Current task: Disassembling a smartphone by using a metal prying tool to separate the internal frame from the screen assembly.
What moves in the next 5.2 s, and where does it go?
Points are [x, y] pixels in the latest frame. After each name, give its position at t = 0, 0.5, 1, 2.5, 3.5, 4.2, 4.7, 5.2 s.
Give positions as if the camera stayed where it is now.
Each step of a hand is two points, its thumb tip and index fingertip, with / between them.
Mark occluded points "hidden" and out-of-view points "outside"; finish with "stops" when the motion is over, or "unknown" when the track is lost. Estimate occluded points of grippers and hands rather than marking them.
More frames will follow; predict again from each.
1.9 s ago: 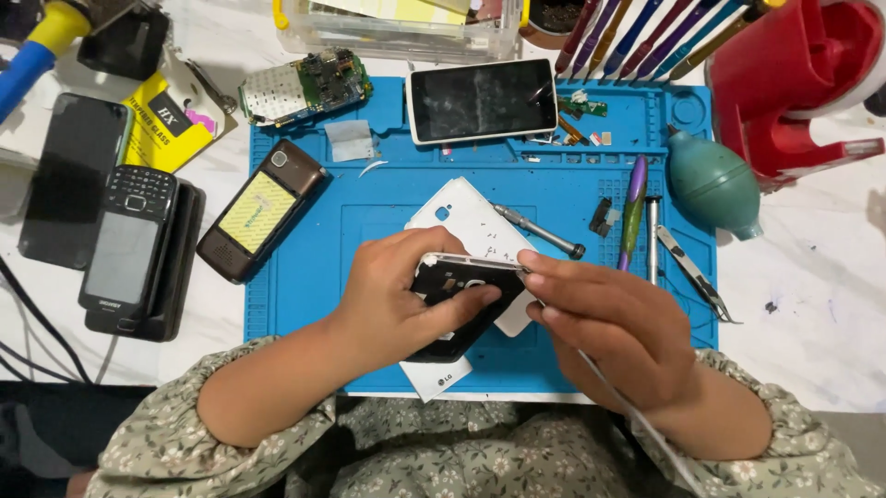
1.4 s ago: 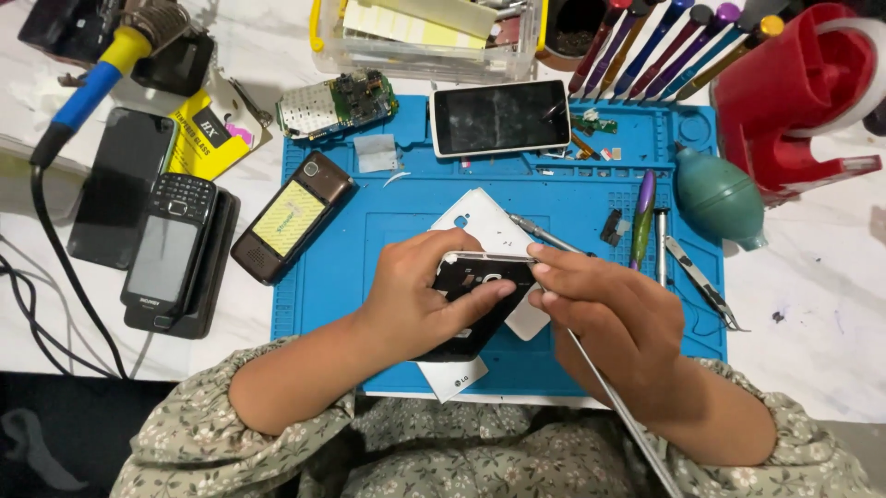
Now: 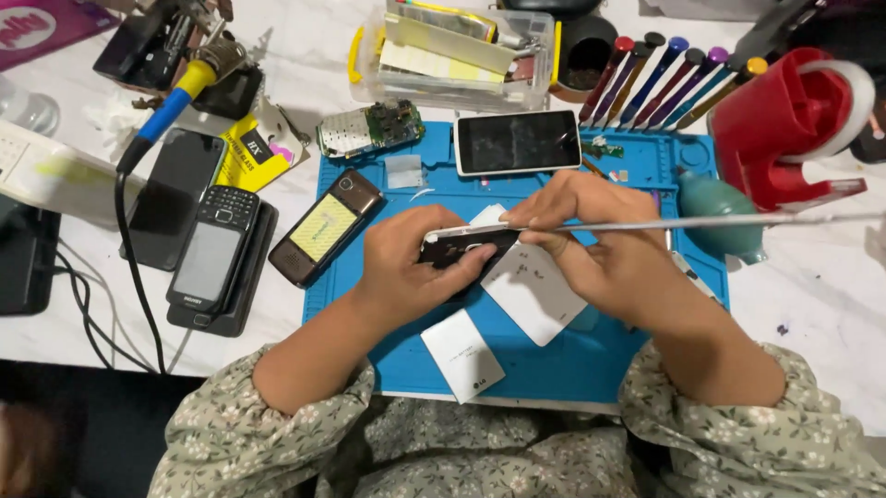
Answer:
black smartphone without back cover: [468, 246] [468, 249] [464, 254] [474, 244] [476, 253] [477, 261] [475, 267] [475, 269]
long metal prying tool: [664, 224] [681, 181] [671, 239] [651, 173] [670, 257] [665, 186] [671, 296] [663, 234]
left hand: [489, 251]/[464, 236] [490, 258]/[466, 240] [481, 274]/[506, 228] [488, 256]/[481, 224] [491, 271]/[486, 228] [499, 285]/[499, 241] [496, 289]/[502, 244] [499, 288]/[503, 257]
right hand: [525, 233]/[531, 229] [520, 242]/[530, 241] [518, 252]/[529, 263] [516, 225]/[529, 220] [508, 260]/[532, 260] [501, 256]/[520, 247] [503, 283]/[512, 283] [489, 281]/[516, 268]

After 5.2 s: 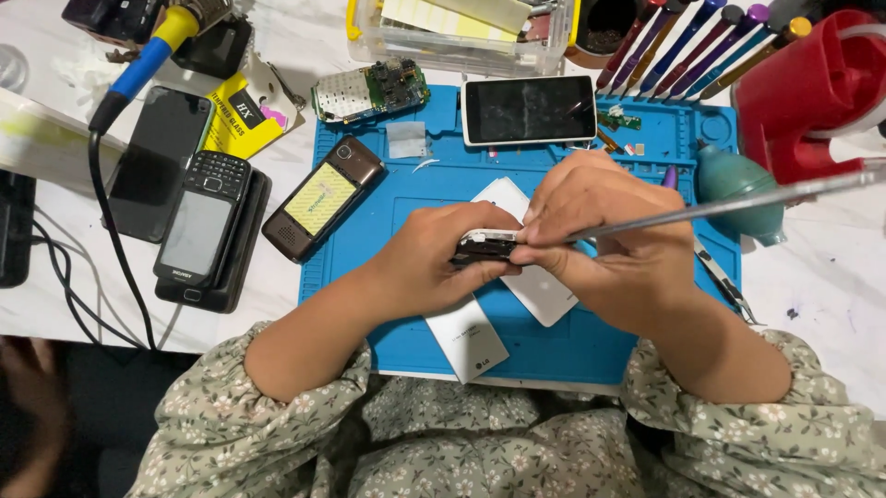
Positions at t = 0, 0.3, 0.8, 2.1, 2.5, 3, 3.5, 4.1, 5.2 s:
black smartphone without back cover: [486, 246] [485, 244] [506, 220] [395, 137] [419, 134] [427, 154] [416, 160] [440, 159] [499, 218]
long metal prying tool: [706, 210] [697, 252] [739, 122] [583, 200] [590, 207] [586, 223] [571, 223] [681, 198] [762, 181]
left hand: [511, 266]/[516, 234] [510, 266]/[518, 231] [488, 220]/[492, 191] [367, 129]/[358, 89] [397, 133]/[386, 91] [406, 139]/[407, 114] [390, 145]/[390, 121] [419, 145]/[411, 106] [514, 217]/[494, 174]
right hand: [506, 259]/[536, 246] [504, 252]/[525, 256] [598, 151]/[611, 155] [588, 217]/[619, 240] [594, 224]/[627, 242] [590, 225]/[627, 251] [578, 229]/[615, 251] [692, 206]/[647, 187] [640, 190]/[691, 176]

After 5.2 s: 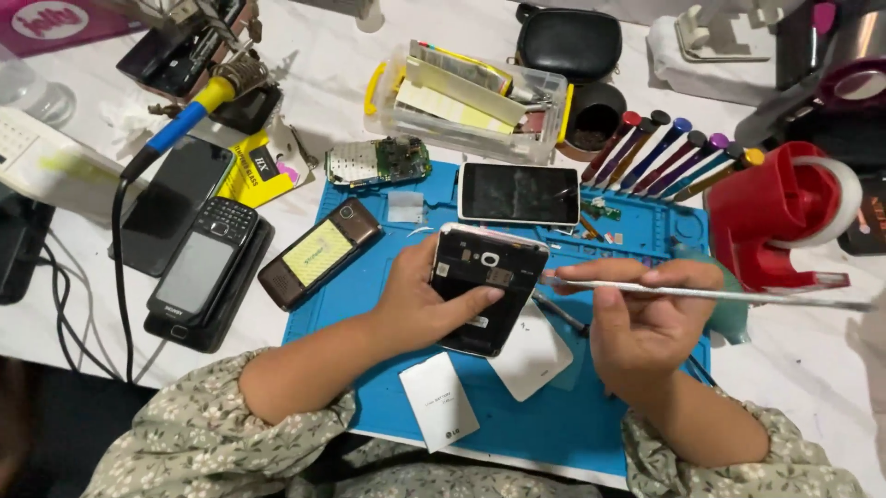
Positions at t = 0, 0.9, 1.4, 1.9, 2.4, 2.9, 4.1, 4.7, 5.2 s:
black smartphone without back cover: [482, 290] [489, 307] [481, 309] [479, 304] [464, 284] [454, 266] [461, 267] [467, 285] [468, 296]
long metal prying tool: [706, 293] [710, 273] [680, 287] [664, 343] [658, 242] [612, 243] [648, 333] [669, 337] [663, 371]
left hand: [494, 292]/[481, 250] [497, 316]/[488, 270] [497, 300]/[495, 255] [499, 292]/[494, 249] [481, 263]/[469, 228] [472, 242]/[458, 217] [470, 257]/[458, 227] [474, 273]/[468, 239] [478, 282]/[472, 246]
right hand: [605, 285]/[647, 280] [623, 286]/[654, 272] [580, 280]/[597, 275] [558, 290]/[574, 295] [622, 242]/[605, 261] [566, 264]/[552, 258] [556, 300]/[576, 295] [566, 308]/[579, 308] [565, 324]/[569, 324]

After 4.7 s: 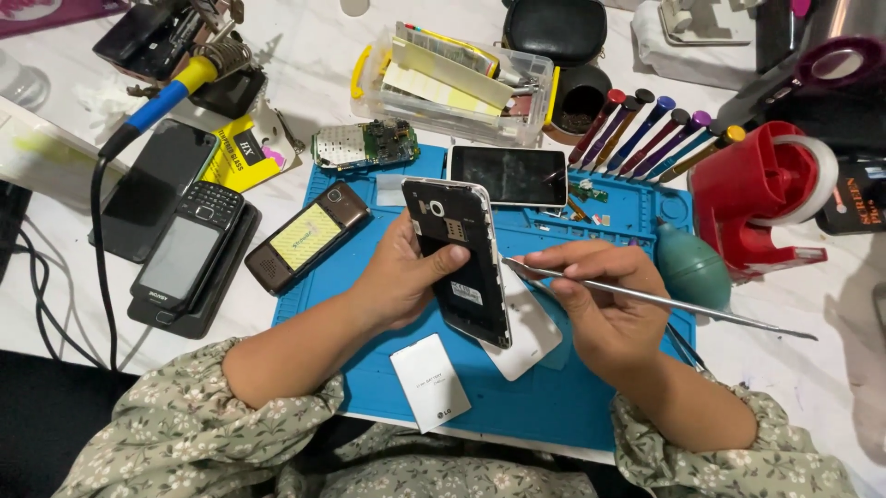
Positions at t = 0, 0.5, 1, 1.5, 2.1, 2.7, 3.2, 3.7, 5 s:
black smartphone without back cover: [460, 261] [462, 272] [459, 264] [458, 259] [452, 257] [459, 261] [439, 231] stops
long metal prying tool: [659, 300] [653, 333] [651, 337] [646, 336] [647, 293] [628, 269] [640, 287] [642, 313] [636, 283]
left hand: [466, 249]/[461, 216] [471, 258]/[464, 223] [465, 252]/[456, 218] [464, 247]/[452, 215] [463, 248]/[445, 213] [465, 247]/[457, 210] [442, 213]/[431, 188] [433, 208]/[421, 186] [444, 208]/[427, 189]
right hand: [558, 276]/[572, 276] [558, 292]/[561, 292] [561, 298]/[557, 290] [557, 299]/[555, 291] [546, 279]/[547, 271] [547, 270]/[548, 264] [551, 277]/[551, 269] [542, 289]/[536, 280] [531, 276]/[538, 274]

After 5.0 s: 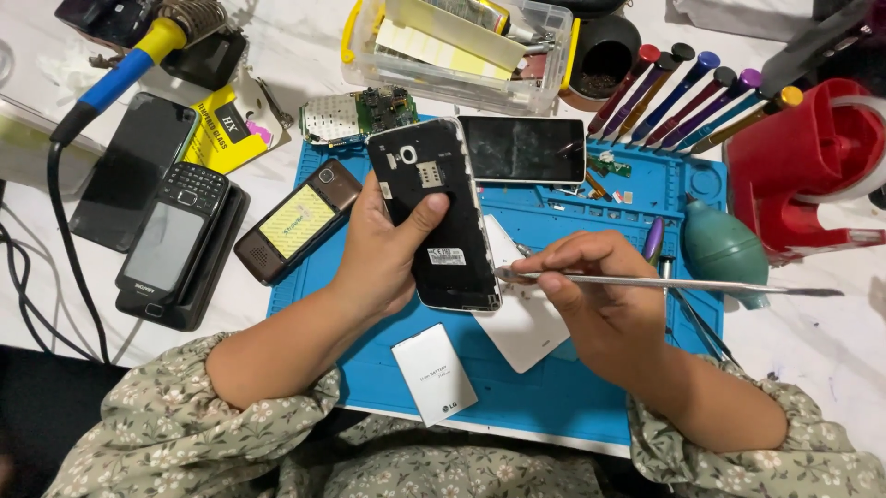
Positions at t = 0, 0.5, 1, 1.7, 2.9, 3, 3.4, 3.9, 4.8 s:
black smartphone without back cover: [436, 216] [486, 266] [482, 260] [493, 272] [504, 282] [504, 280] [509, 286] [514, 291] [519, 298]
long metal prying tool: [667, 284] [740, 285] [734, 266] [725, 344] [723, 246] [736, 273] [698, 356] [734, 246] [719, 239]
left hand: [443, 193]/[423, 170] [493, 270]/[478, 219] [489, 278]/[483, 212] [492, 289]/[501, 227] [498, 301]/[511, 237] [498, 299]/[510, 236] [503, 305]/[513, 243] [498, 310]/[503, 260] [501, 315]/[516, 242]
right hand: [542, 273]/[551, 269] [636, 254]/[646, 242] [601, 259]/[618, 246] [579, 286]/[579, 294] [620, 247]/[642, 242] [616, 267]/[636, 257] [585, 308]/[606, 308] [602, 271]/[622, 262] [594, 274]/[609, 261]

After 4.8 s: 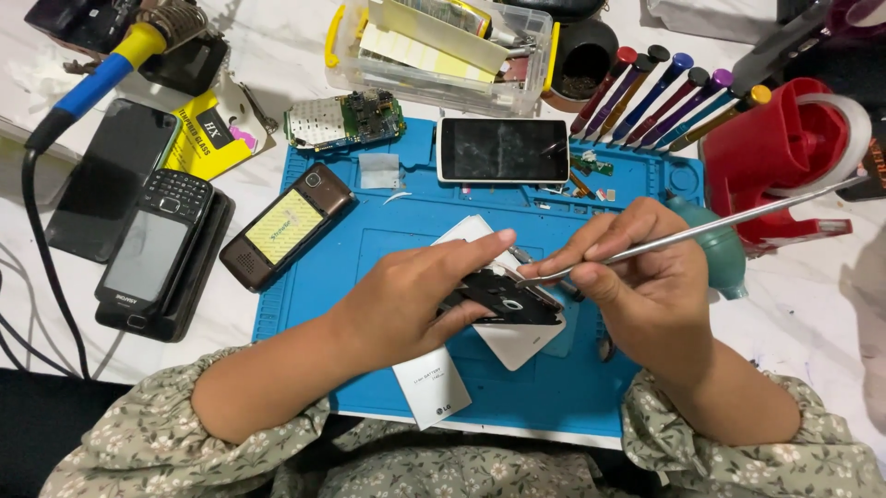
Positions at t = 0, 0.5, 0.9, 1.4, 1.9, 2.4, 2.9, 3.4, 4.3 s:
black smartphone without back cover: [505, 296] [501, 289] [505, 307] [510, 312] [512, 324] [512, 325] [505, 316] [511, 324] [497, 321]
long metal prying tool: [695, 231] [697, 228] [703, 252] [709, 284] [691, 270] [692, 250] [707, 311] [720, 287] [711, 336]
left hand: [488, 313]/[501, 240] [515, 337]/[508, 241] [525, 339]/[514, 272] [536, 345]/[517, 277] [537, 350]/[525, 289] [534, 347]/[521, 291] [524, 350]/[513, 279] [530, 349]/[514, 288] [525, 357]/[531, 294]
right hand: [577, 269]/[591, 255] [581, 262]/[596, 252] [578, 292]/[593, 277] [587, 302]/[589, 292] [583, 305]/[596, 294] [580, 296]/[596, 285] [580, 318]/[600, 308] [578, 318]/[587, 305] [571, 337]/[587, 324]

